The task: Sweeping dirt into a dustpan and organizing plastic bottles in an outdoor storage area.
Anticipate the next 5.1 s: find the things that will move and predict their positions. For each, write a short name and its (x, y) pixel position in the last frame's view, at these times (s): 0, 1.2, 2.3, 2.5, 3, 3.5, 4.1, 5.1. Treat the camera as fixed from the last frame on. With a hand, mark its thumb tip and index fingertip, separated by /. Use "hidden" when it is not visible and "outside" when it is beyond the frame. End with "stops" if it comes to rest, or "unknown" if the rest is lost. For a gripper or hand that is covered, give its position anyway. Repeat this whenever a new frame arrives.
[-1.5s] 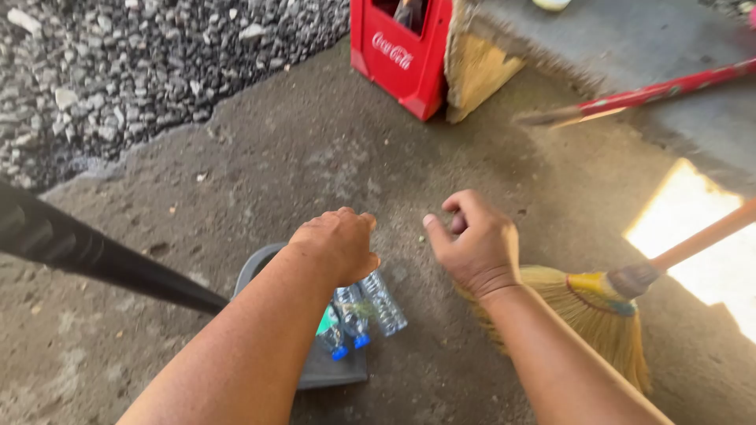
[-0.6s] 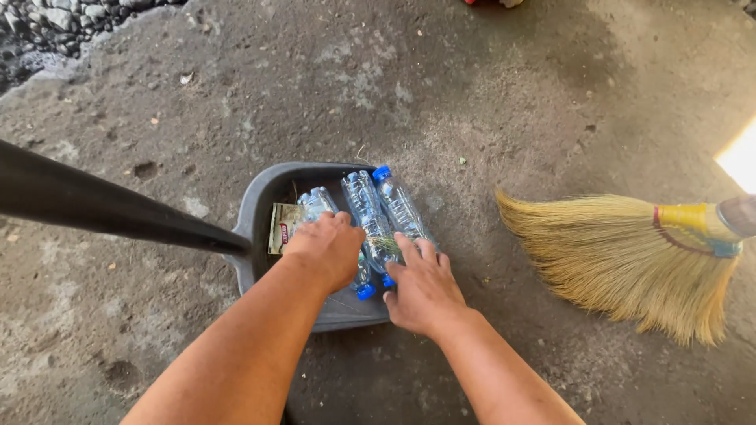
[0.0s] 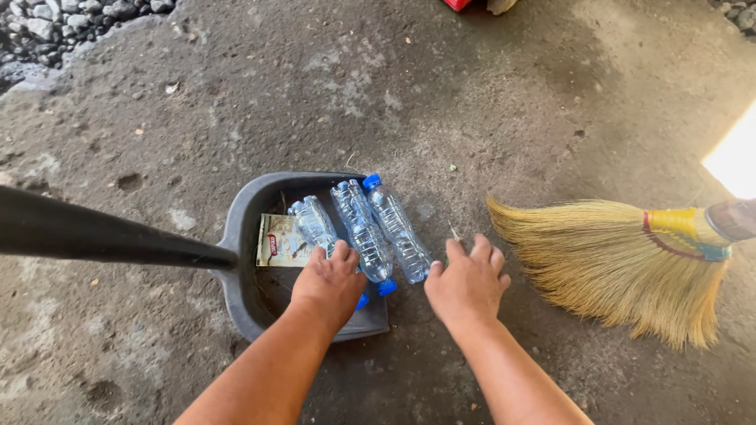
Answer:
clear bottle with green label: (321, 238) (319, 239) (286, 242) (356, 205) (316, 305) (327, 306) (320, 313) (492, 262)
clear bottle with blue cap: (363, 234) (388, 208) (406, 228) (403, 222) (385, 238) (381, 235) (375, 256) (609, 188)
clear bottle with blue cap: (397, 230) (397, 230) (397, 230) (397, 230) (397, 230) (421, 212) (425, 231) (570, 176)
left hand: (343, 298)/(352, 280) (340, 314)/(364, 284) (363, 251)/(358, 229) (365, 219)/(361, 186) (386, 250)/(399, 199) (385, 217)/(386, 188) (380, 227)/(372, 198) (609, 148)/(646, 43)
right hand: (438, 263)/(453, 238) (382, 267)/(387, 252) (408, 223)/(431, 201) (412, 218)/(437, 188) (392, 237)/(402, 185) (412, 257)/(428, 220) (424, 281)/(451, 241) (537, 246)/(565, 187)

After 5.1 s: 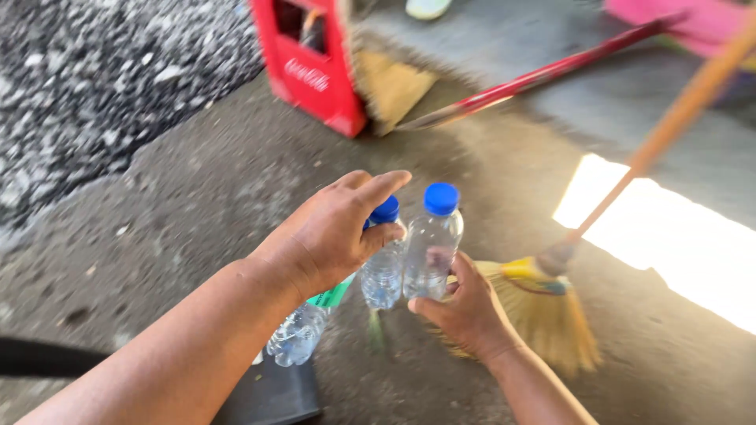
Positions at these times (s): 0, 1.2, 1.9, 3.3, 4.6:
clear bottle with green label: (307, 316) outside outside outside outside
clear bottle with blue cap: (383, 260) outside outside outside outside
clear bottle with blue cap: (432, 246) outside outside outside outside
left hand: (399, 233)/(404, 173) outside outside outside (713, 83)/(671, 29)
right hand: (417, 303)/(433, 254) outside outside outside (695, 218)/(715, 212)

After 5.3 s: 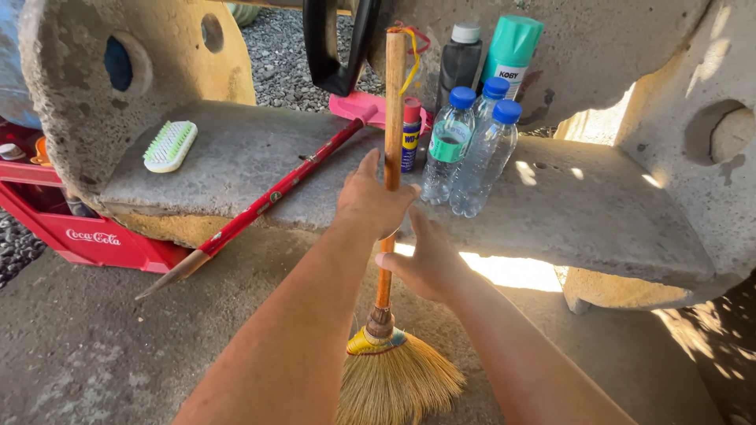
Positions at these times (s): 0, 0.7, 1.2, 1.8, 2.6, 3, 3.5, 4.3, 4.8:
straw broom with wooden handle: (380, 319) (376, 349) (283, 300) (239, 347) (119, 302) (169, 338) (182, 346) (138, 324) outside
left hand: (417, 192)/(368, 150) (406, 237)/(393, 228) (267, 338)/(266, 322) outside unknown
right hand: (382, 261)/(418, 206) (357, 272)/(375, 274) (270, 312)/(285, 298) (158, 317)/(196, 306) (96, 310)/(126, 302) (137, 340)/(159, 330) (152, 364)/(179, 348) (80, 320)/(129, 304) (1, 401)/(49, 391)

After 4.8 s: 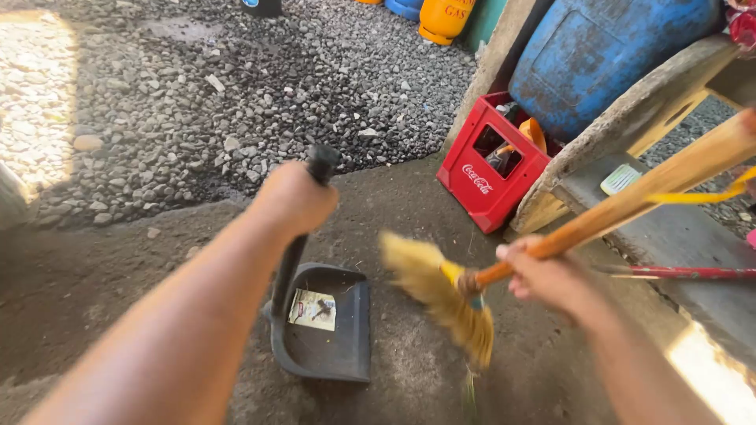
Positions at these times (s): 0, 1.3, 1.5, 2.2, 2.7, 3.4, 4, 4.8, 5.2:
dark gray long-handled dustpan: (298, 319) (279, 336) (281, 336) (279, 335) (276, 338) (203, 356) (204, 363) (134, 416) (144, 416)
straw broom with wooden handle: (468, 283) (478, 355) (425, 339) (530, 365) (400, 328) (438, 410) (388, 311) (346, 318) (385, 230)
left hand: (326, 193)/(316, 199) (313, 201)/(308, 203) (311, 199)/(304, 204) (303, 200)/(298, 208) (297, 200)/(287, 206) (228, 212)/(217, 217) (182, 218)/(180, 221) (16, 278)/(20, 281) (54, 258)/(63, 266)
right hand: (500, 257)/(502, 267) (474, 310)/(482, 334) (454, 277)/(460, 304) (503, 297)/(529, 332) (456, 242)/(462, 273) (405, 316)/(431, 339) (455, 193)/(462, 228) (355, 299)/(365, 296) (401, 200)/(410, 202)

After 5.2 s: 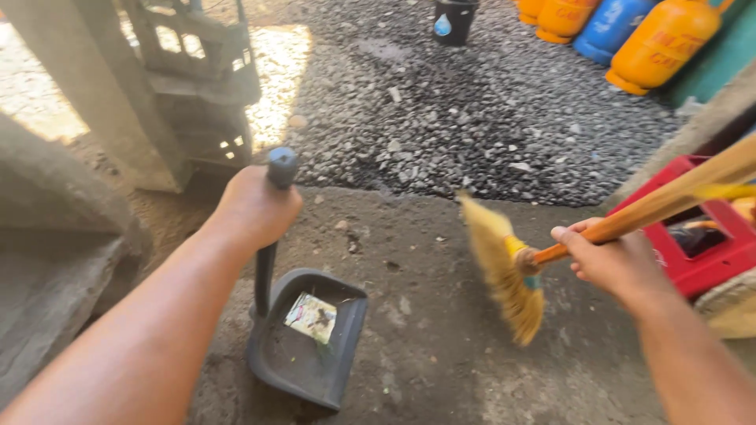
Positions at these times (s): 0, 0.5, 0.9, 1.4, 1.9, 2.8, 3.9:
dark gray long-handled dustpan: (286, 331) (278, 342) (258, 388) (234, 401) (233, 398) (226, 393) (229, 406)
straw broom with wooden handle: (528, 260) (466, 295) (488, 265) (485, 289) (420, 322) (540, 372) (479, 377)
left hand: (291, 189)/(289, 197) (274, 197)/(274, 204) (261, 213)/(267, 215) (211, 244)/(220, 252) (241, 242)/(254, 234) (252, 227)/(258, 223) (251, 248)/(260, 244)
right hand: (558, 235)/(565, 241) (470, 294)/(479, 294) (511, 245)/(517, 243) (467, 309)/(483, 302) (408, 324)/(416, 319) (527, 382)/(529, 375) (513, 390)/(514, 395)

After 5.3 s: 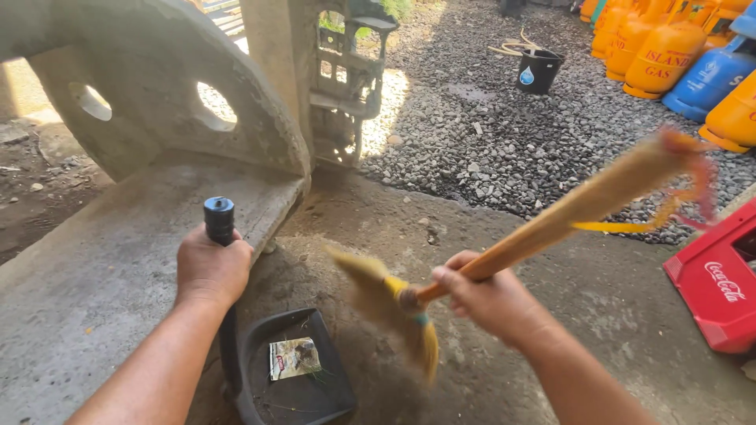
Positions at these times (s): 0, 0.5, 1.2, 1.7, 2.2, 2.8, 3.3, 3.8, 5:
dark gray long-handled dustpan: (266, 366) (267, 369) (286, 363) (289, 361) (297, 357) (357, 357) (472, 370) (556, 389) (407, 288)
straw broom with wooden handle: (412, 300) (409, 305) (552, 318) (429, 343) (546, 334) (525, 365) outside outside (617, 308)
left hand: (241, 246)/(239, 247) (254, 245)/(263, 246) (292, 237)/(299, 232) (281, 244)/(286, 242) (276, 242)/(274, 240) (325, 234)/(327, 223) (452, 252)/(455, 238) (538, 288)/(548, 287) (384, 177)/(390, 169)
right hand: (436, 279)/(434, 290) (398, 311)/(402, 290) (553, 296)/(556, 303) (419, 295)/(429, 310) (587, 277)/(588, 300) (556, 324)/(554, 338) outside outside (660, 295)/(664, 308)

